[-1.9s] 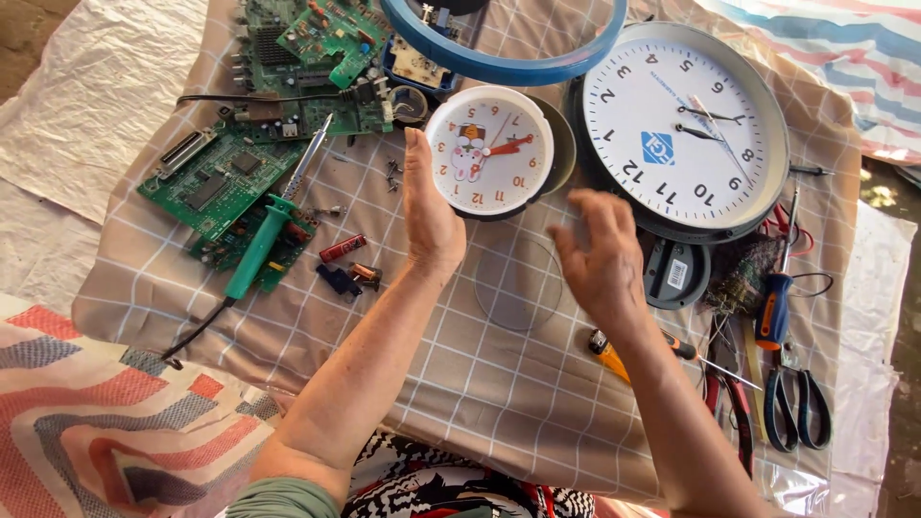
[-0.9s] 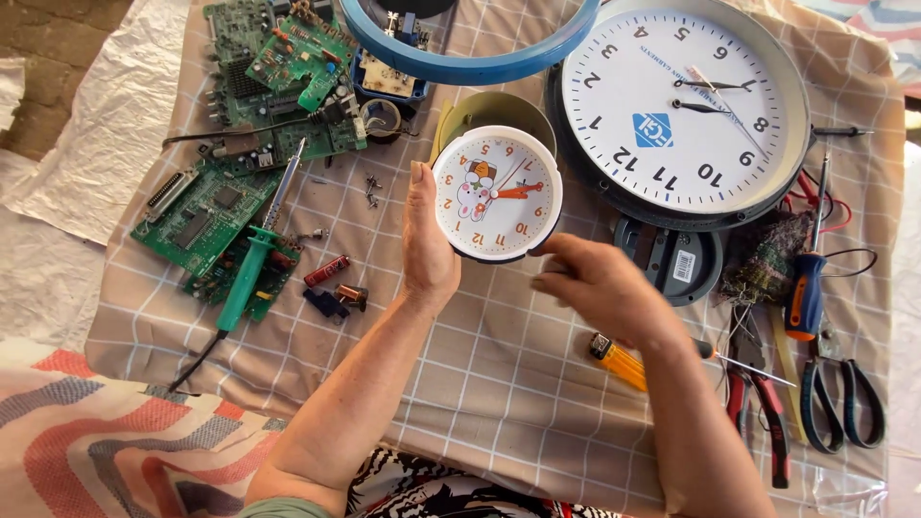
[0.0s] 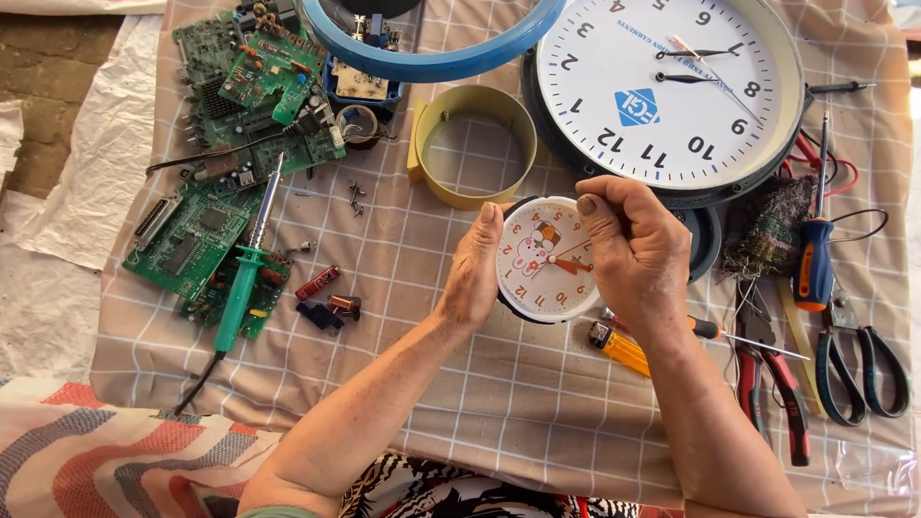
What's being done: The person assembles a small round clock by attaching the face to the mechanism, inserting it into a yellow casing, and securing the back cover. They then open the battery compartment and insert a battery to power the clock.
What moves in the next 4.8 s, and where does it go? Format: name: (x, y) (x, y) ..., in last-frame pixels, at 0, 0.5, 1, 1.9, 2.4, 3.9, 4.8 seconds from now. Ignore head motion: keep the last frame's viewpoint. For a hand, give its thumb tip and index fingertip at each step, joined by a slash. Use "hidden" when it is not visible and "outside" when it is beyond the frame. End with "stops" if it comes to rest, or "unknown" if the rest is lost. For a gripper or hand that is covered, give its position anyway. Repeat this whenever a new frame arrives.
small white rabbit clock face with black mechanism: (548, 259) (549, 260) (533, 238) (510, 218) (408, 160) (476, 198) (493, 215)
yellow round clock casing: (473, 145) (473, 145) (473, 145) (473, 145) (485, 129) (484, 295) (484, 295)
clear round clock lens: (553, 256) (552, 257) (536, 235) (511, 216) (405, 160) (473, 199) (491, 214)
left hand: (498, 200)/(540, 204) (496, 200)/(542, 215) (496, 205)/(509, 195) (495, 218)/(478, 172) (394, 172)/(366, 144) (451, 205)/(432, 153) (464, 218)/(458, 169)
right hand: (587, 196)/(581, 190) (566, 199)/(562, 195) (561, 198)/(563, 176) (590, 179)/(579, 170) (490, 223)/(487, 162) (522, 239)/(504, 226) (511, 241)/(498, 229)

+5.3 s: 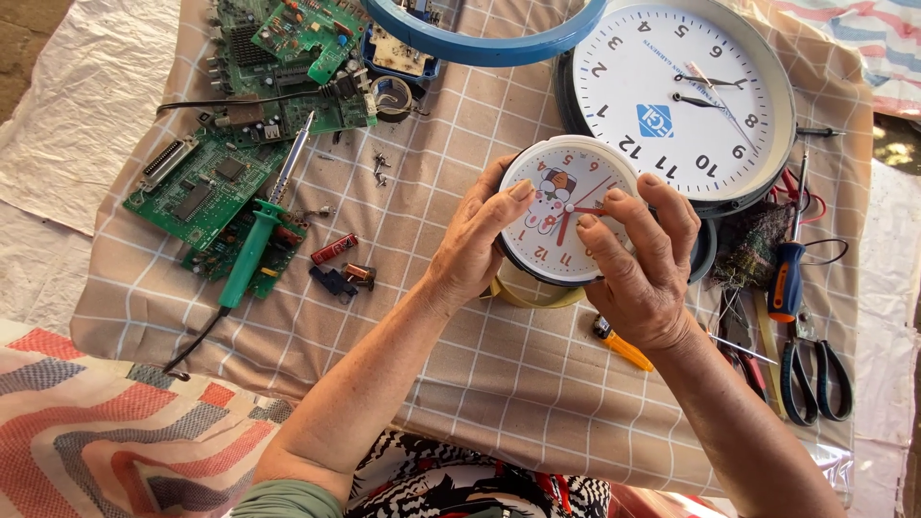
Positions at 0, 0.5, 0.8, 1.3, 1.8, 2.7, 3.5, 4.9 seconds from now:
small white rabbit clock face with black mechanism: (567, 210) (599, 240) (641, 249) (624, 233) (599, 227) (580, 242) (569, 238) (569, 248)
clear round clock lens: (567, 209) (601, 238) (644, 246) hidden hidden hidden hidden hidden
left hand: (525, 188)/(541, 160) (498, 171)/(536, 150) (548, 198)/(565, 142) (583, 244)/(597, 157) (592, 213)/(581, 188) (571, 217)/(546, 195) (562, 316)/(576, 176) (593, 316)/(570, 201)
right hand: (571, 243)/(579, 224) (605, 266)/(625, 253) (634, 282)/(678, 261) (614, 285)/(648, 242) (625, 263)/(630, 244) (623, 251)/(621, 237) (610, 249)/(610, 235) (611, 227)/(602, 224)

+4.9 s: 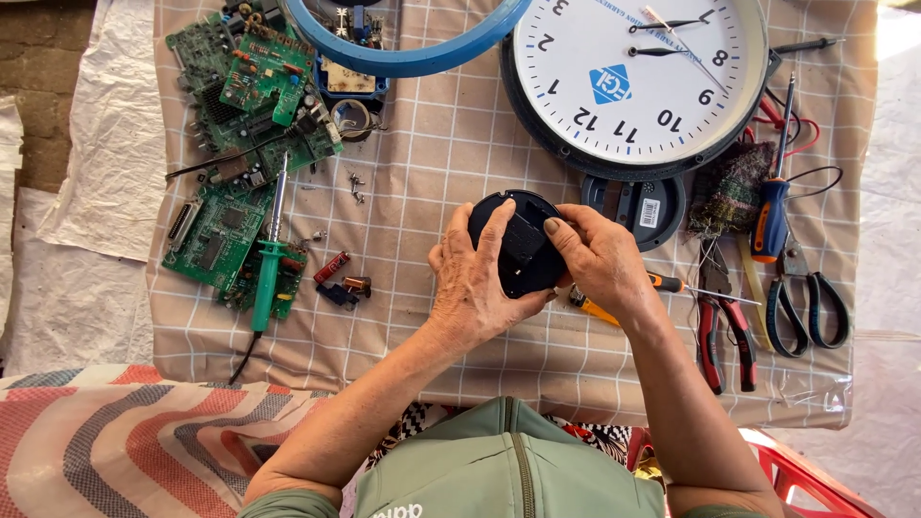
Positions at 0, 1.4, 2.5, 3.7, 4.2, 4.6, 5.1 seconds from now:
small white rabbit clock face with black mechanism: (518, 243) (468, 218) (424, 221) (424, 221) (467, 232) (452, 236) (469, 246)
yellow round clock casing: hidden (536, 239) (511, 253) (502, 235) (545, 237) stops
left hand: (549, 299)/(510, 202) (497, 264)/(438, 175) (438, 257)/(399, 192) (438, 257)/(401, 195) (494, 296)/(435, 190) (366, 255)/(463, 199) (407, 266)/(478, 212)
right hand: (550, 220)/(550, 213) (580, 244)/(575, 229) (581, 250)/(571, 227) (564, 234)/(568, 217) (583, 277)/(585, 265) (614, 283)/(615, 277) (623, 284)/(627, 280)

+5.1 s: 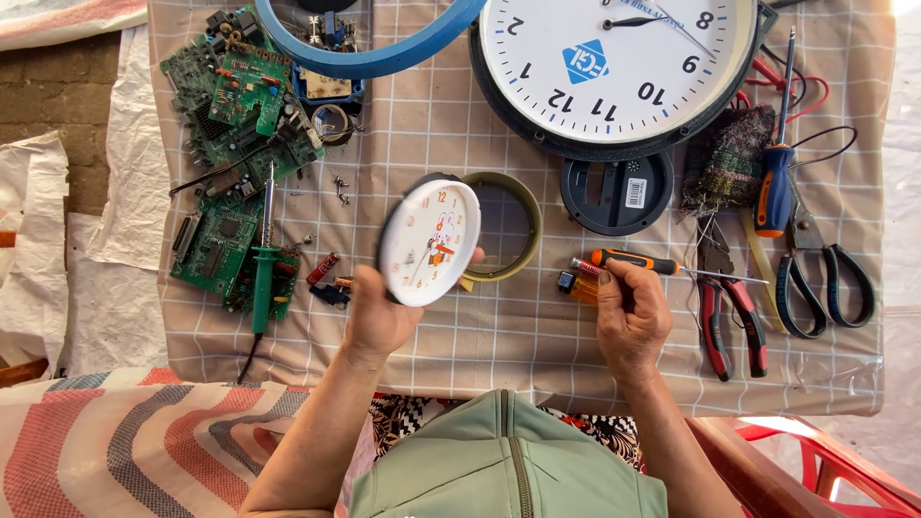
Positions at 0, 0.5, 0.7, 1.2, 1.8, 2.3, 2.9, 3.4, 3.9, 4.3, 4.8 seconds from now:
small white rabbit clock face with black mechanism: (430, 240) (485, 224) (492, 225) (494, 225) (492, 225) (486, 226) (486, 226) (500, 245) (495, 264) stops
yellow round clock casing: (498, 227) (498, 227) (498, 227) (498, 227) (498, 227) (498, 227) (498, 227) (473, 256) (468, 271) (460, 273) (460, 272)
left hand: (355, 264)/(435, 205) (515, 283)/(470, 187) (526, 283)/(483, 189) (526, 281)/(480, 192) (512, 257)/(482, 202) (441, 229)/(419, 205) (430, 228)/(421, 218) (428, 241)/(429, 215) (448, 262)/(444, 227) stops
right hand: (607, 270)/(610, 265) (629, 278)/(635, 271) (630, 275)/(636, 269) (629, 272)/(636, 265) (630, 271)/(635, 264) (624, 270)/(632, 264) (550, 279)/(553, 265) (523, 300)/(521, 288) (542, 295)/(542, 274) (491, 296)/(498, 240) (495, 295)/(495, 240)

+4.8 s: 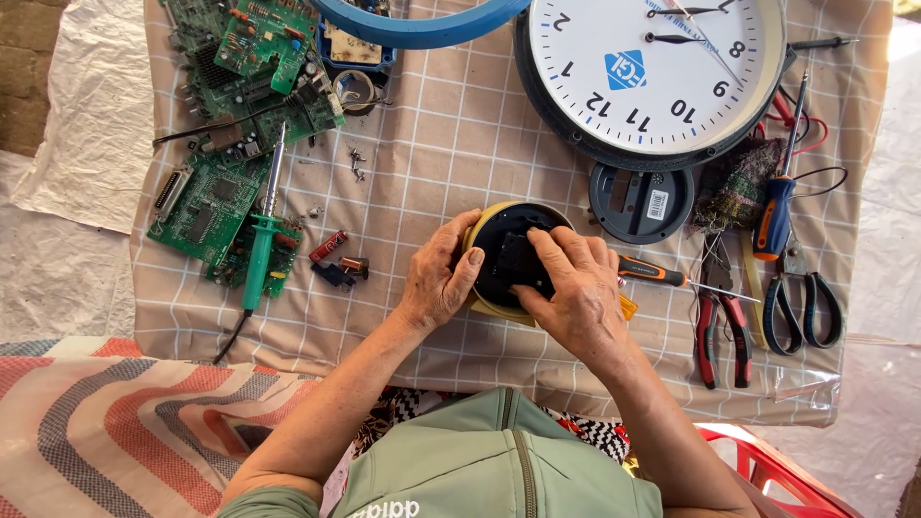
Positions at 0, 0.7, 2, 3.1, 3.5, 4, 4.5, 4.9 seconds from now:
right hand: (520, 289)/(531, 233) (526, 290)/(533, 234) (517, 291)/(534, 234) (556, 269)/(574, 237) (551, 275)/(573, 240) (533, 276)/(560, 248) (504, 285)/(519, 234) (509, 281)/(527, 232)

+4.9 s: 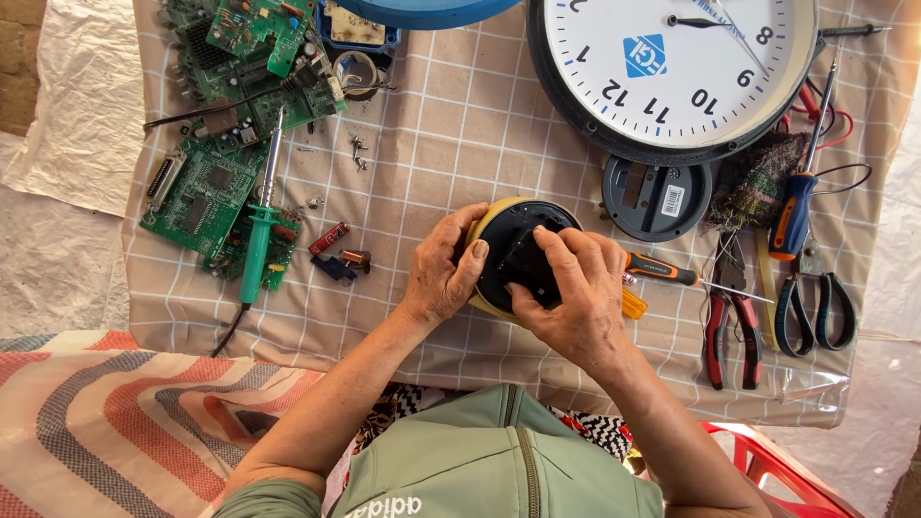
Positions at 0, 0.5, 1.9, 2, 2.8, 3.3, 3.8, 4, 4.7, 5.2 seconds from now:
left hand: (484, 244)/(485, 210) (484, 243)/(485, 210) (481, 240)/(488, 207) (482, 240)/(489, 207) (483, 240)/(488, 205) (483, 239)/(490, 208) (500, 241)/(488, 202) (496, 249)/(490, 202) (488, 281)/(479, 229) (486, 280)/(477, 227)
right hand: (517, 280)/(538, 230) (515, 280)/(529, 224) (520, 274)/(535, 226) (519, 273)/(534, 226) (523, 269)/(545, 229) (566, 297)/(585, 276) (571, 296)/(577, 282) (575, 297)/(578, 282) (555, 302)/(575, 258) (561, 287)/(576, 256)

